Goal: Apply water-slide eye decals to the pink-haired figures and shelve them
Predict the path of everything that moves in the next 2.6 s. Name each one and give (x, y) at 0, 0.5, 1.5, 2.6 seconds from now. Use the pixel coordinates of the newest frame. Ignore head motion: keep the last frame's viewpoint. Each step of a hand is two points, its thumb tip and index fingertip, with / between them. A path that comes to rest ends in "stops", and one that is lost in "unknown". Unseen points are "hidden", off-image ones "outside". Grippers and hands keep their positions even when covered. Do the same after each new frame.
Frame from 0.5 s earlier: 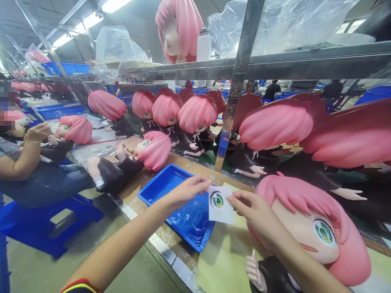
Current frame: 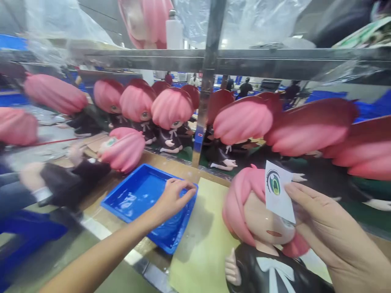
green eye decal on white paper: (278, 190) (309, 240) (298, 227) (299, 227)
left hand: (198, 190)/(197, 191) (269, 228)/(273, 214) (291, 231)/(287, 201) (290, 231)/(285, 199)
right hand: (280, 187)/(272, 185) (325, 227)/(318, 229) (309, 217)/(314, 228) (309, 215)/(313, 226)

